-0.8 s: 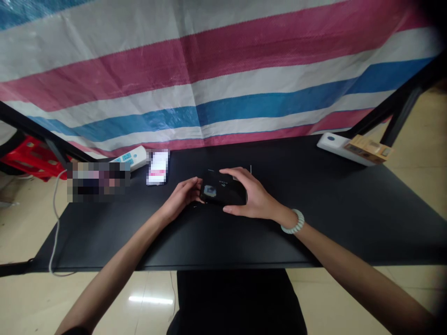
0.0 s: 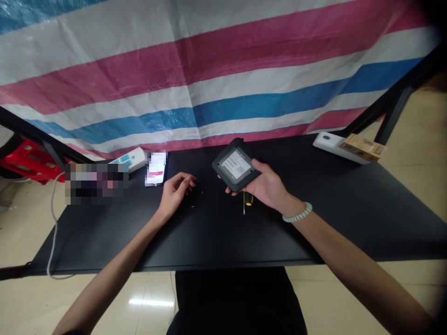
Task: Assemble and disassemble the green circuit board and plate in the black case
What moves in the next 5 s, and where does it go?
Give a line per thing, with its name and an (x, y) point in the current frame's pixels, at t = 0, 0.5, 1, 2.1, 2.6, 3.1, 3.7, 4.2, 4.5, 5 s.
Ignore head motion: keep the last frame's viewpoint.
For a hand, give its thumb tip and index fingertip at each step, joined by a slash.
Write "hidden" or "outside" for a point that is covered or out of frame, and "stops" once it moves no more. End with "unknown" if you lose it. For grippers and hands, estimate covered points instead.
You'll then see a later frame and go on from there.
black case with green circuit board: (236, 168) (231, 186) (223, 197) (221, 203) stops
black cover with white label: (235, 166) (230, 182) (222, 196) (221, 201) stops
left hand: (192, 176)/(196, 181) (195, 180)/(198, 184) (194, 180)/(198, 183) (193, 179)/(197, 181) (191, 167)/(194, 171) (187, 165)/(191, 170) (189, 168)/(189, 178) (200, 188)/(200, 188) (196, 196)/(196, 196) (192, 203)/(191, 206)
right hand: (249, 160)/(227, 165) (235, 178)/(235, 155) (226, 191)/(225, 179) (237, 173)/(235, 177) (243, 172)/(243, 161) (244, 169)/(240, 163) (256, 158)/(251, 157) (256, 159)/(252, 158) stops

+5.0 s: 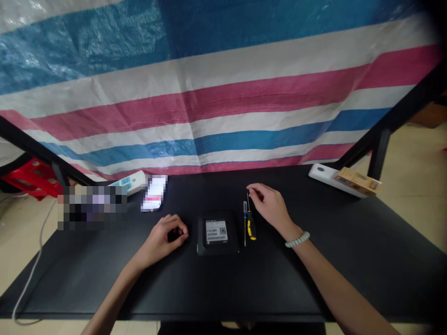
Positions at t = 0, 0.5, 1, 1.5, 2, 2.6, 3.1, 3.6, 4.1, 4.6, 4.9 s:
black case with green circuit board: (217, 234) (217, 234) (217, 234) (217, 234) (217, 234) (217, 234) (217, 234) (219, 233) (217, 219) (211, 213) (209, 211)
black cover with white label: (217, 232) (217, 232) (217, 232) (217, 232) (217, 232) (217, 232) (217, 232) (218, 229) (216, 216) (210, 211) (208, 209)
left hand: (186, 233)/(185, 236) (186, 238)/(186, 238) (166, 247)/(164, 248) (180, 243)/(179, 249) (186, 243)/(182, 251) (186, 199)/(186, 207) (193, 201)/(193, 211) (196, 205)/(197, 211) (202, 213)/(211, 207) (196, 210)/(202, 198) (197, 208)/(203, 197)
right hand: (252, 190)/(246, 190) (251, 191)/(246, 190) (252, 190)/(247, 189) (251, 191)/(247, 189) (251, 191)/(246, 189) (251, 190)/(247, 188) (221, 259)/(211, 210) (224, 255)/(210, 210) (217, 237)/(213, 200) (218, 230)/(218, 189) (217, 229)/(218, 183)

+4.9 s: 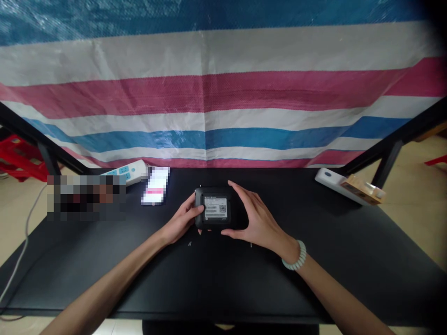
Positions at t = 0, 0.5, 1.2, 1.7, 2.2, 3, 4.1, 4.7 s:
black case with green circuit board: (217, 209) (219, 213) (216, 210) (214, 211) (215, 212) (216, 208) (220, 220) (222, 223)
black cover with white label: (216, 207) (219, 212) (216, 208) (215, 207) (215, 210) (216, 203) (221, 217) (222, 219)
left hand: (205, 206)/(210, 194) (205, 214)/(212, 194) (206, 205)/(210, 197) (199, 202)/(209, 197) (194, 209)/(207, 197) (204, 207)/(204, 204) (213, 224)/(214, 205) (209, 236)/(218, 205)
right hand: (224, 228)/(231, 182) (226, 225)/(229, 192) (224, 231)/(231, 187) (226, 231)/(230, 187) (227, 231)/(227, 192) (233, 220)/(231, 187) (222, 239)/(223, 196) (223, 241)/(221, 204)

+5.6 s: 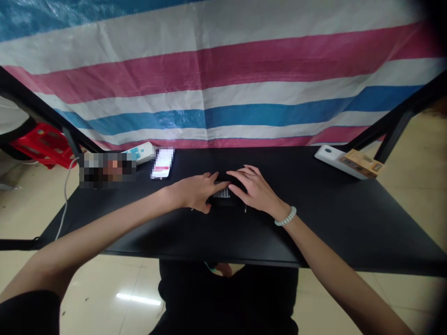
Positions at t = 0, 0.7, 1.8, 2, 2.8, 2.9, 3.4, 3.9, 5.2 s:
screwdriver with clear blue handle: hidden hidden (248, 192) (248, 192) (230, 189) (228, 191) (223, 191) (216, 222) (210, 224)
left hand: (208, 207)/(228, 184) (207, 207)/(229, 187) (214, 184)/(218, 173) (214, 182)/(219, 174) (214, 180)/(219, 176) (215, 179)/(219, 176) (216, 179)/(220, 176) (215, 178)/(220, 176) (210, 203)/(228, 181)
right hand: (230, 186)/(226, 173) (231, 186)/(227, 174) (251, 169)/(256, 169) (242, 178)/(253, 180) (230, 179)/(232, 180) (229, 180)/(230, 178) (229, 192)/(226, 184) (218, 229)/(212, 223) (205, 239)/(210, 233)

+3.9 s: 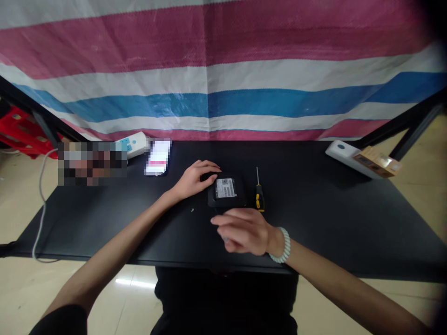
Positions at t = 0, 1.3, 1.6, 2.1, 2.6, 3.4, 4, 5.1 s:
screwdriver with clear blue handle: (222, 230) (212, 228) (217, 228) (220, 229) (218, 231) (224, 228) (225, 228) (231, 227)
left hand: (217, 176)/(222, 173) (211, 204)/(232, 179) (209, 203)/(231, 180) (209, 202)/(230, 181) stops
right hand: (224, 238)/(217, 232) (207, 245)/(213, 237) (206, 238)/(217, 230) (207, 234)/(219, 230) (206, 233)/(216, 230) (211, 230)/(225, 231) (211, 227)/(225, 228) (218, 223)/(230, 226)

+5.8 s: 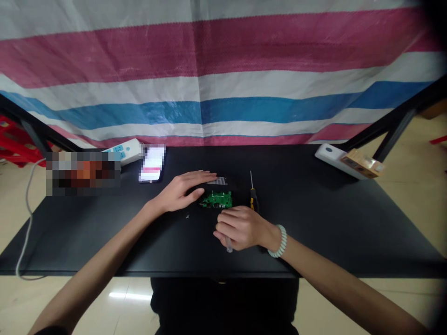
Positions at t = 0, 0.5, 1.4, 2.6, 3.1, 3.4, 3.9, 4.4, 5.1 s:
black cover with white label: (217, 181) (202, 175) (155, 207) (187, 174) (189, 176) (190, 176) (185, 174) (188, 177) (204, 184)
silver metal plate: hidden (202, 175) (156, 207) (187, 174) (188, 176) (189, 176) (184, 174) (187, 176) (240, 193)
screwdriver with clear blue handle: (227, 234) (228, 232) (291, 169) (268, 178) (262, 187) (254, 189) (255, 182) (250, 184) hidden
left hand: (204, 191)/(218, 178) (185, 164)/(193, 168) (137, 187)/(145, 192) (172, 157)/(177, 161) (173, 157)/(178, 162) (174, 158)/(179, 163) (171, 158)/(174, 161) (174, 158)/(179, 162) (198, 176)/(204, 172)
right hand: (213, 231)/(225, 233) (216, 227)/(224, 232) (299, 149)/(279, 161) (260, 168)/(256, 159) (260, 168)/(256, 169) (250, 169)/(250, 163) (253, 176)/(246, 171) (247, 175)/(244, 161) (247, 180)/(239, 172)

